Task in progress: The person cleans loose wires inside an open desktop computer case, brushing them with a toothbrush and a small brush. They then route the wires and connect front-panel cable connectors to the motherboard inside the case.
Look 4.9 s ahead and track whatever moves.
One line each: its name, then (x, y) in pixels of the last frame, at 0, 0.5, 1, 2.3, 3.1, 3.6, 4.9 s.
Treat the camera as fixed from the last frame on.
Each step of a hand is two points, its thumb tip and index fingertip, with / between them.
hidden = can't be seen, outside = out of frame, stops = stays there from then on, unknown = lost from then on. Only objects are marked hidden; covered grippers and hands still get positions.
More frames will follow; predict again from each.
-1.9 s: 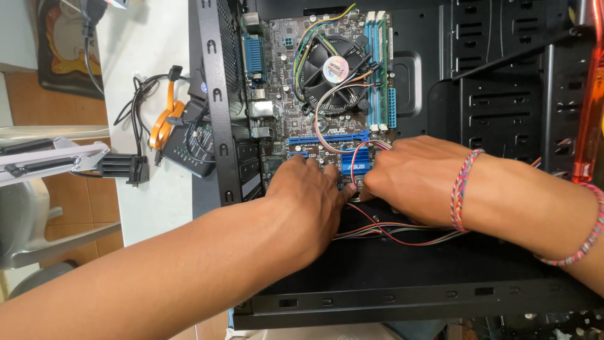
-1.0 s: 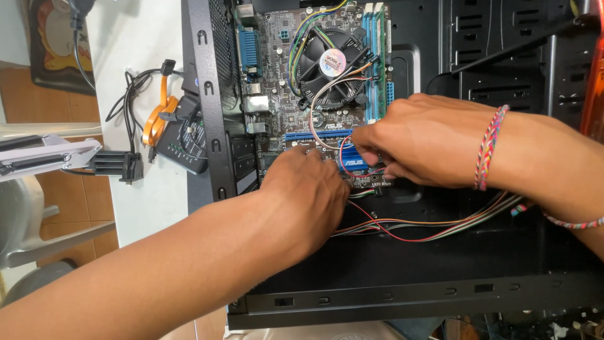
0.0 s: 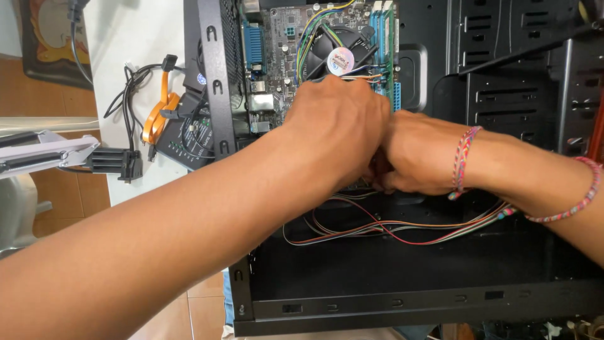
multicolored front-panel wire bundle with black connectors: (361, 77) (356, 74) (357, 75) (359, 75) (355, 74) (344, 65) (362, 126)
left hand: (360, 153)/(358, 122) (359, 164)/(356, 121) (359, 164)/(355, 122) (360, 154)/(358, 123) (358, 150)/(353, 119) (354, 144)/(354, 124) (315, 200)/(328, 174)
right hand: (381, 180)/(371, 165) (379, 179)/(375, 165) (379, 186)/(374, 169) (379, 181)/(378, 166) (384, 181)/(376, 168) (378, 199)/(361, 195) (375, 190)/(374, 175)

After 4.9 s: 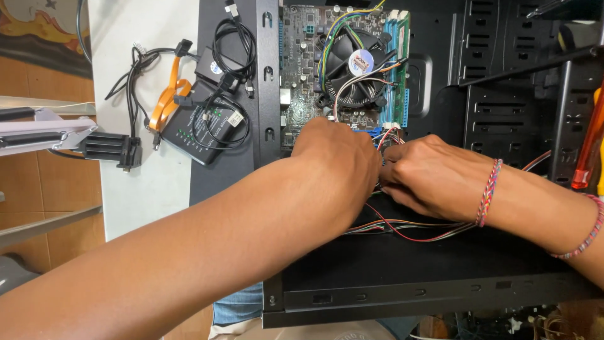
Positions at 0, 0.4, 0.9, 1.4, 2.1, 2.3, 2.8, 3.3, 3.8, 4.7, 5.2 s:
multicolored front-panel wire bundle with black connectors: (385, 136) (386, 138) (386, 137) (389, 143) (385, 140) (385, 140) (386, 140) (381, 140) (384, 138) (378, 143) (385, 150)
left hand: (338, 204)/(348, 180) (340, 205)/(349, 178) (339, 205)/(352, 175) (339, 206)/(354, 176) (343, 197)/(351, 177) (344, 193)/(347, 179) (350, 182)/(343, 178) (354, 177)/(344, 175) (353, 177)/(343, 174) (348, 178)/(336, 171) (363, 179)/(338, 170)
right hand: (390, 198)/(389, 183) (389, 193)/(378, 181) (393, 195)/(386, 179) (388, 194)/(397, 180) (400, 189)/(403, 187) (397, 191)/(401, 189) (397, 195)/(405, 191) (394, 193)/(404, 190) (396, 188)/(403, 185) (395, 187)/(405, 184) (455, 161)/(452, 131)

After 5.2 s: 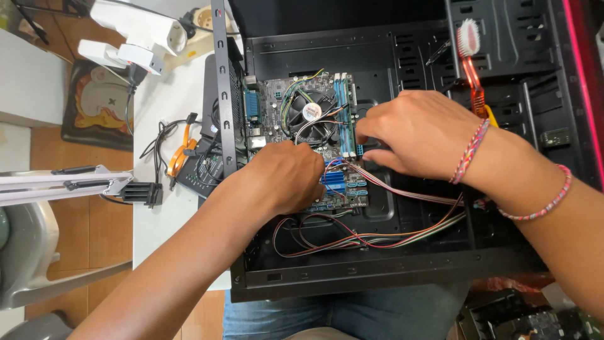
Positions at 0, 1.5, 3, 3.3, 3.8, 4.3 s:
multicolored front-panel wire bundle with black connectors: (332, 163) (335, 167) (342, 169) (336, 165) (303, 139) (314, 120)
left hand: (317, 188)/(298, 183) (320, 162)/(309, 150) (331, 128)/(333, 98) (335, 116)/(335, 105) (335, 121)/(335, 109) (358, 82)/(348, 71)
right hand: (374, 160)/(366, 138) (360, 170)/(344, 158) (359, 160)/(359, 142) (364, 152)/(365, 133) (359, 137)/(366, 113) (354, 142)/(334, 106)

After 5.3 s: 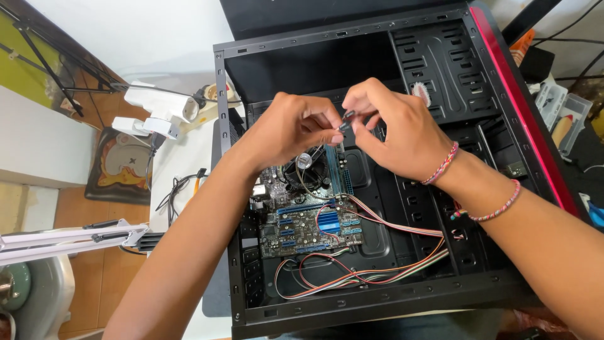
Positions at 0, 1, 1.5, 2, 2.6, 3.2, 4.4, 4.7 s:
multicolored front-panel wire bundle with black connectors: (338, 130) (333, 124) (340, 116) (340, 118) (342, 108) (346, 113) (342, 112) (341, 115)
left hand: (339, 140)/(336, 131) (340, 135)/(325, 106) (343, 126)/(337, 108) (341, 119)/(338, 115) (336, 120)/(339, 106) (326, 139)/(352, 104) (335, 121)/(331, 119) (335, 114)/(330, 112)
right hand: (352, 123)/(355, 108) (349, 129)/(346, 108) (353, 116)/(354, 100) (355, 115)/(357, 102) (361, 108)/(356, 89) (369, 100)/(361, 78) (367, 105)/(369, 89) (373, 112)/(378, 92)

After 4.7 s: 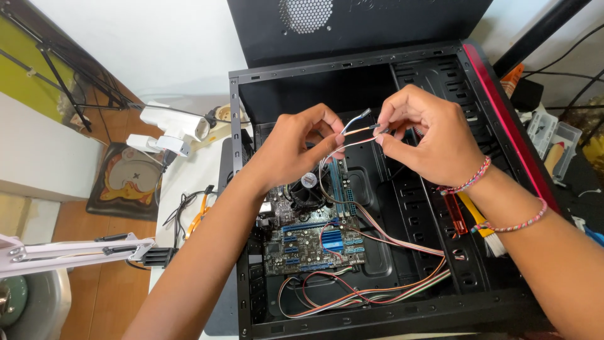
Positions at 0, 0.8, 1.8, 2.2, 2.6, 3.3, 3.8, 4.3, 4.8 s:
multicolored front-panel wire bundle with black connectors: (347, 139) (321, 196) (318, 207) (321, 226) (330, 233) (326, 237) stops
left hand: (342, 138)/(337, 136) (337, 172)/(342, 152) (338, 188)/(339, 168) (339, 194)/(344, 175) (338, 202)/(348, 191) (334, 197)/(346, 190) stops
right hand: (377, 137)/(381, 119) (367, 232)/(363, 225) (365, 248)/(346, 245) (361, 272)/(340, 264) (367, 276)/(367, 277) (359, 267)/(359, 266) (354, 272)/(359, 270) (353, 272)/(356, 270) (350, 277)/(356, 271)

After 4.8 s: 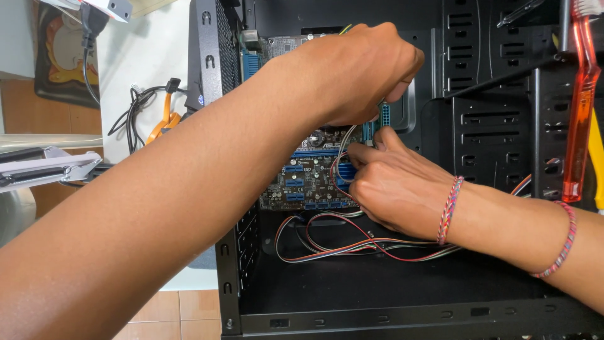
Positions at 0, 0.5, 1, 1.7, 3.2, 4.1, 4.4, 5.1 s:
multicolored front-panel wire bundle with black connectors: (340, 155) (339, 153) (341, 150) (345, 145) (404, 66) (427, 35) (428, 37) (437, 25)
left hand: (360, 103)/(385, 90) (363, 102)/(387, 86) (363, 106)/(386, 87) (367, 102)/(390, 84) (396, 72)/(410, 4) (411, 77)/(412, 1) (421, 70)/outside (426, 57)/outside
right hand: (370, 208)/(379, 202) (375, 207)/(379, 201) (380, 207)/(384, 199) (378, 206)/(382, 199) (495, 4)/outside (446, 40)/(460, 3) (455, 26)/outside (469, 9)/outside

